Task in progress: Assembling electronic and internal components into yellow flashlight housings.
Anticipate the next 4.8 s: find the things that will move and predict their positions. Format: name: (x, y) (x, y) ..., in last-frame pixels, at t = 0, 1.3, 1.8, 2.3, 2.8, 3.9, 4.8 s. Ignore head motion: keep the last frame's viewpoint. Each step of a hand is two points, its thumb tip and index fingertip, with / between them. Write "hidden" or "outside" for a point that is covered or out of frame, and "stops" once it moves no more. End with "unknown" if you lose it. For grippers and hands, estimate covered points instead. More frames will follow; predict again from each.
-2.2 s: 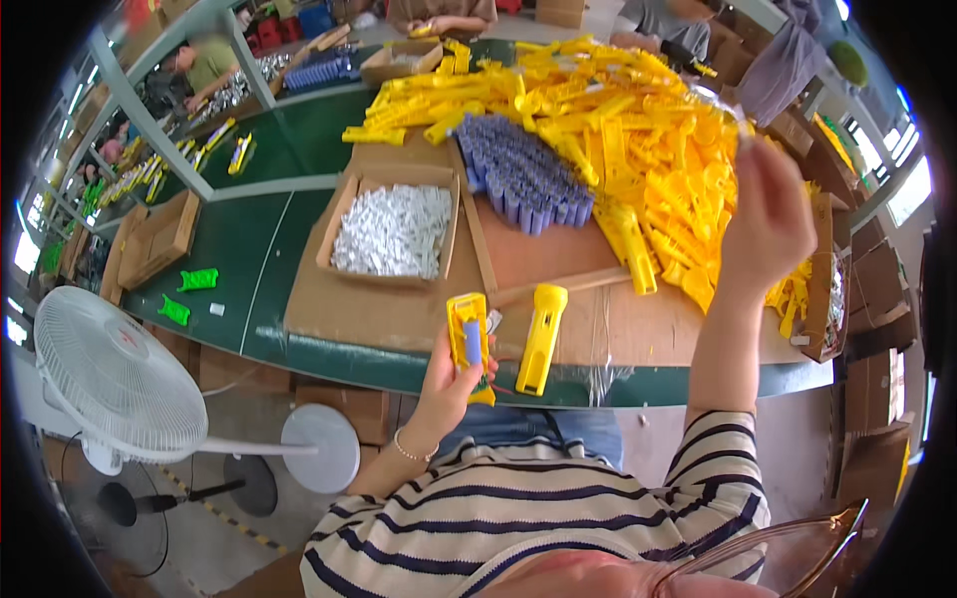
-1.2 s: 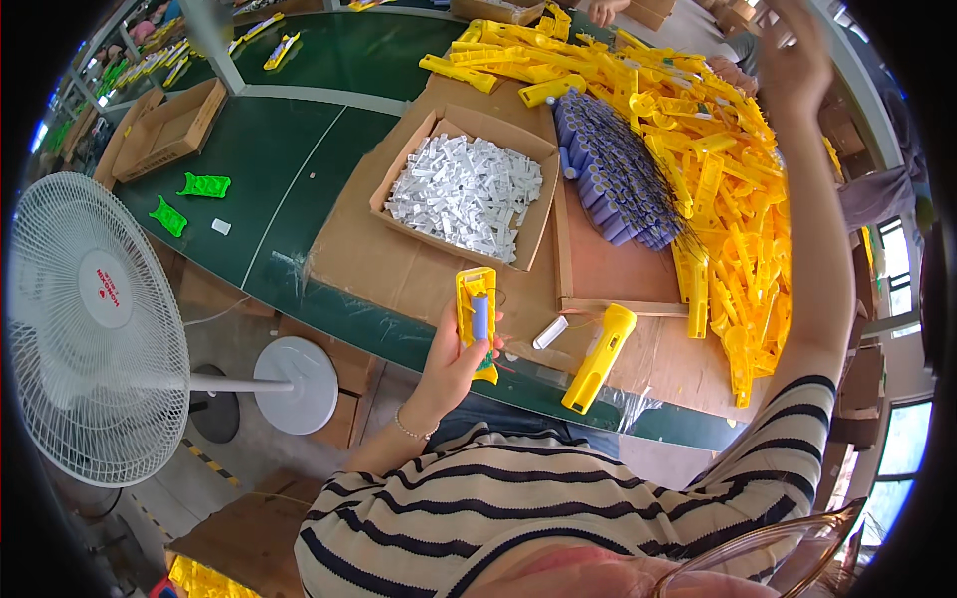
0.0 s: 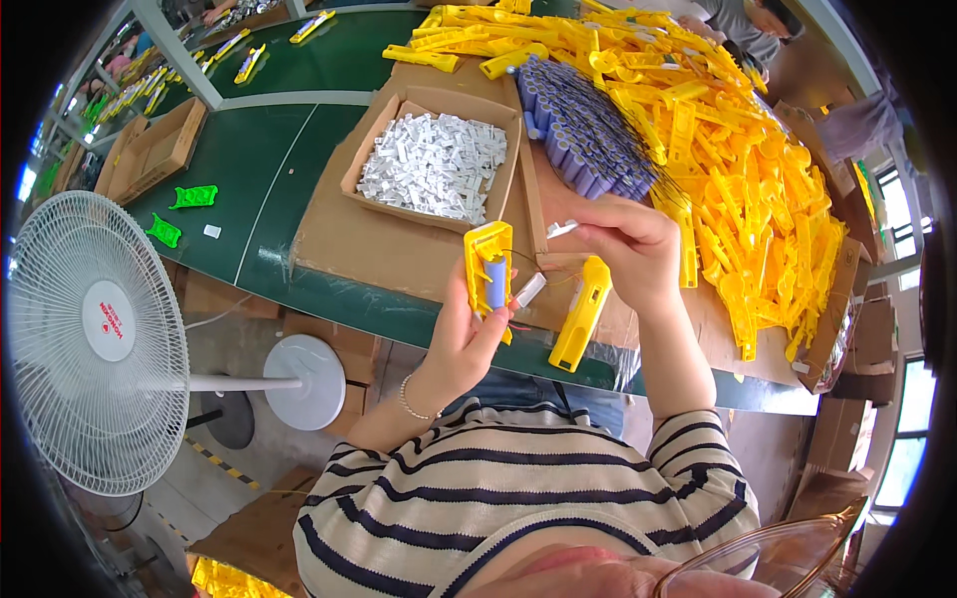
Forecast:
yellow flashlight housing half: (489, 277) (580, 265) (543, 203) (306, 69) (331, 57) stops
yellow flashlight housing half: hidden hidden hidden hidden hidden (669, 126) (544, 241)
left hand: (505, 309)/(485, 250) (472, 280)/(534, 250) (549, 235)/(527, 198) (319, 64)/(307, 76) (323, 60)/(293, 57) (547, 226)/(540, 165) (565, 339)/(594, 244)
right hand: (576, 230)/(571, 218) (617, 320)/(604, 274) (568, 289)/(584, 235) (678, 225)/(676, 209) (660, 67)/(648, 49) (678, 128)/(673, 84) (525, 375)/(513, 322)

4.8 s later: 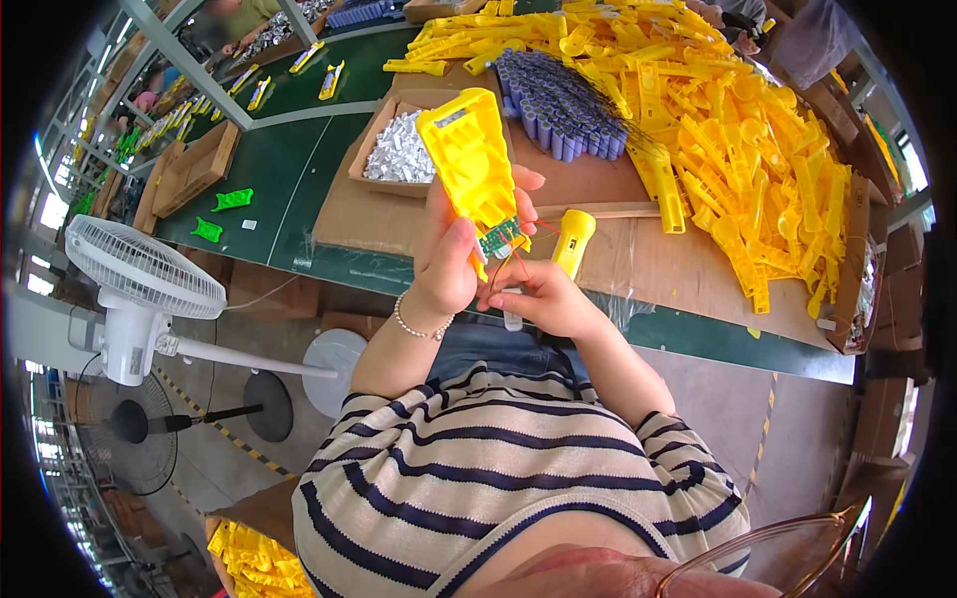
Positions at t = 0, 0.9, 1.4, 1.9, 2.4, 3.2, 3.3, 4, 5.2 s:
yellow flashlight housing half: (476, 172) (469, 195) (549, 237) (560, 247) (576, 278) (571, 275) (563, 262) (555, 251) (559, 282)
left hand: (461, 217)/(493, 154) (477, 237)/(478, 185) (534, 267)/(547, 224) (542, 280)/(562, 237) (554, 298)/(584, 273) (553, 279)/(581, 274) (550, 277)/(573, 263) (550, 277)/(551, 230) (534, 259)/(588, 288)
right hand: (496, 307)/(484, 261) (636, 269)/(626, 241) (592, 263)/(593, 253) (597, 263)/(602, 241) (595, 242)/(603, 220) (604, 226)/(599, 225) (600, 241)/(603, 241) (574, 263)/(578, 256) (581, 269)/(565, 246)

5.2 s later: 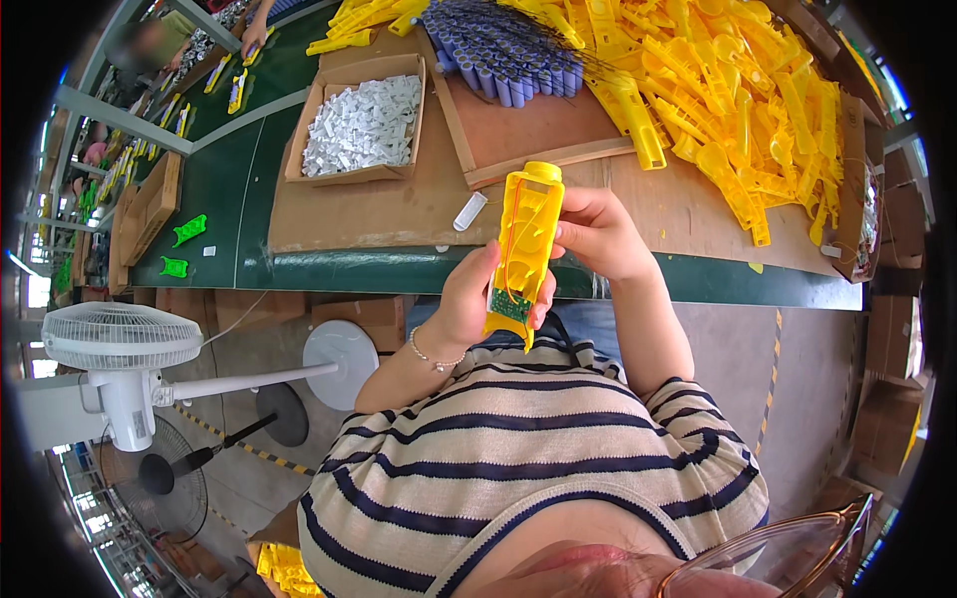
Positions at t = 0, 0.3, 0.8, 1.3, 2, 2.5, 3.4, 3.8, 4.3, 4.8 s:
yellow flashlight housing half: (522, 254) (524, 261) (548, 247) (525, 222) (494, 206) (486, 190) (476, 177) (521, 187) (528, 204) (525, 211)
purple battery with wire: hidden hidden hidden hidden hidden hidden (588, 93) (540, 195) (540, 218) (534, 210)
left hand: (487, 235)/(557, 255) (489, 229)/(558, 259) (508, 241)/(552, 259) (504, 231)/(538, 209) (494, 233)/(479, 177) (500, 224)/(470, 164) (483, 200)/(479, 157) (523, 213)/(508, 160) (531, 237)/(521, 172) (533, 249)/(523, 173)
right hand: (545, 234)/(522, 211) (553, 240)/(530, 207) (567, 229)/(549, 207) (563, 219)/(570, 205) (521, 257)/(524, 247) (510, 246)/(515, 243) (583, 95)/(595, 92) (536, 203)/(548, 197) (538, 222)/(547, 218) (527, 207)/(538, 208)

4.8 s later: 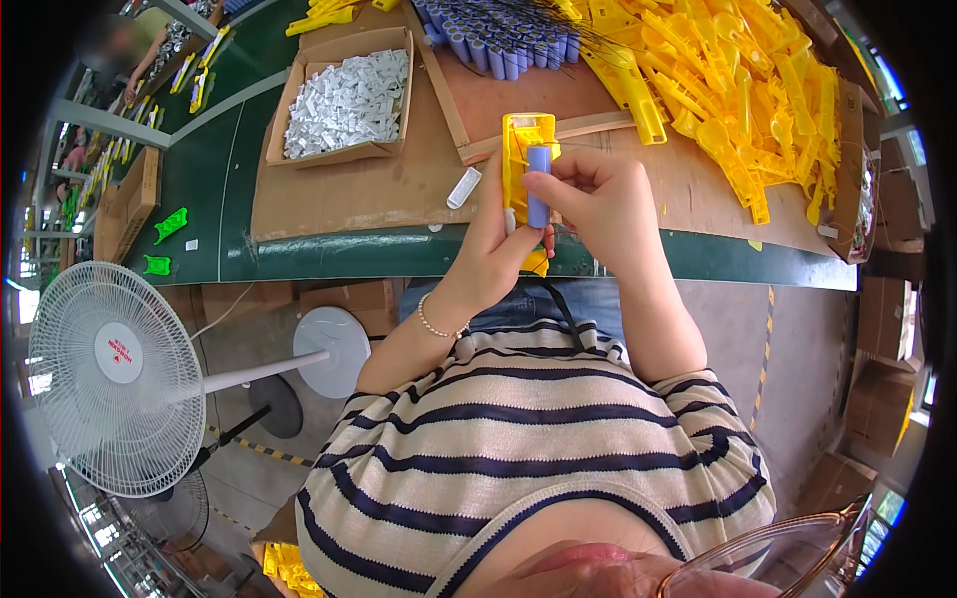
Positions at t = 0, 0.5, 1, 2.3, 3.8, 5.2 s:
yellow flashlight housing half: (528, 187) (527, 186) (536, 201) (372, 212) (480, 207) (460, 209)
purple battery with wire: (538, 185) (537, 180) (537, 183) (384, 203) (489, 196) (510, 182)
small white plastic piece: hidden hidden hidden (390, 76) (551, 149) hidden
left hand: (537, 227)/(525, 147) (541, 227)/(524, 148) (538, 213)/(536, 165) (383, 210)/(388, 200) (497, 222)/(498, 187) (337, 197)/(469, 176)
right hand: (531, 182)/(542, 183) (528, 181)/(543, 183) (513, 176)/(514, 160) (397, 77)/(395, 77) (550, 165)/(544, 148) (545, 162)/(523, 132)

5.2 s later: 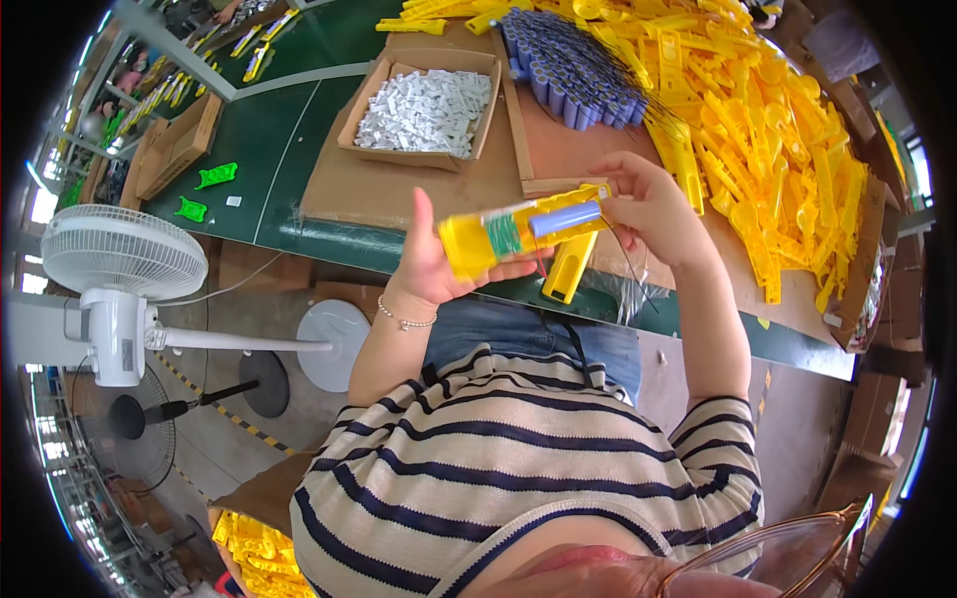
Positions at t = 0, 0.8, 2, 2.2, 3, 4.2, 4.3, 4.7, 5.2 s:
yellow flashlight housing half: (523, 230) (472, 120) (320, 34) stops
yellow flashlight housing half: hidden hidden hidden outside outside (467, 124) (462, 131) (444, 154) (453, 151)
purple battery with wire: (565, 218) (481, 133) (318, 37) stops
left hand: (414, 190)/(533, 204) (488, 141)/(478, 116) (344, 47)/(335, 34) (352, 65)/(348, 45) (442, 81)/(428, 41) (461, 147)/(487, 72) (435, 150)/(466, 74) (413, 177)/(428, 84) (428, 180)/(447, 91)
right hand: (601, 207)/(587, 177) (521, 183)/(533, 151) outside outside outside (645, 294)/(636, 268) (643, 295)/(635, 277) (613, 282)/(603, 269) (658, 292)/(645, 275)

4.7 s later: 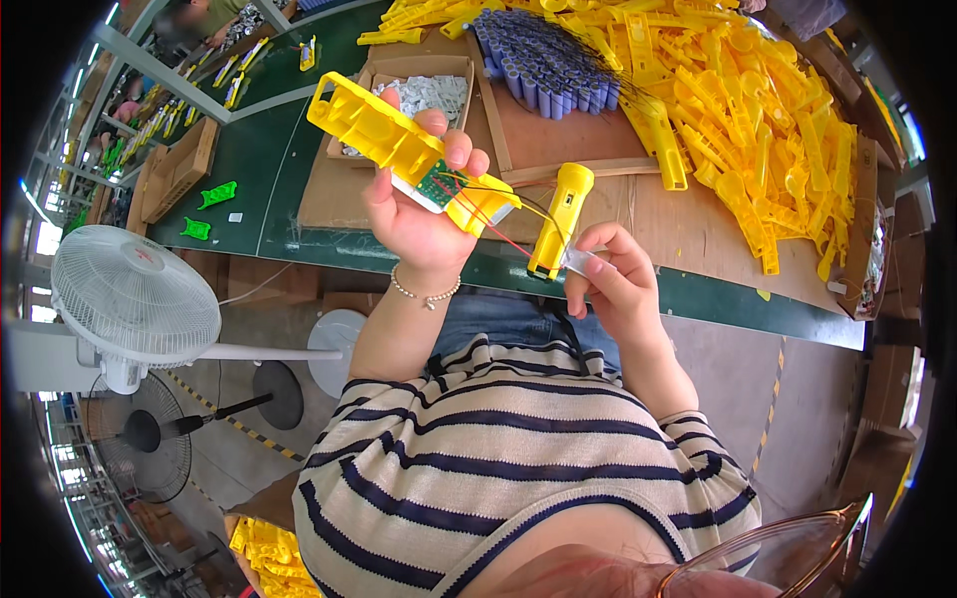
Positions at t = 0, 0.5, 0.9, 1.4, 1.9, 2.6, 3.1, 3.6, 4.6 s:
yellow flashlight housing half: (410, 151) (415, 147) (444, 135) (548, 195) (564, 204) (578, 239) (555, 216) (549, 199) (504, 194)
left hand: (381, 174)/(390, 90) (395, 175)/(408, 95) (440, 156)/(447, 102) (534, 223)/(559, 182) (545, 237)/(567, 200) (560, 254)/(591, 250) (540, 219)/(574, 224) (539, 215)/(558, 207) (510, 210)/(493, 157)
right hand: (590, 260)/(579, 248) (633, 263)/(619, 248) (624, 285)/(615, 260) (621, 218)/(601, 229) (596, 220)/(590, 216) (604, 200)/(590, 185) (594, 199)/(596, 192) (568, 222)/(576, 216) (572, 116)/(579, 114)

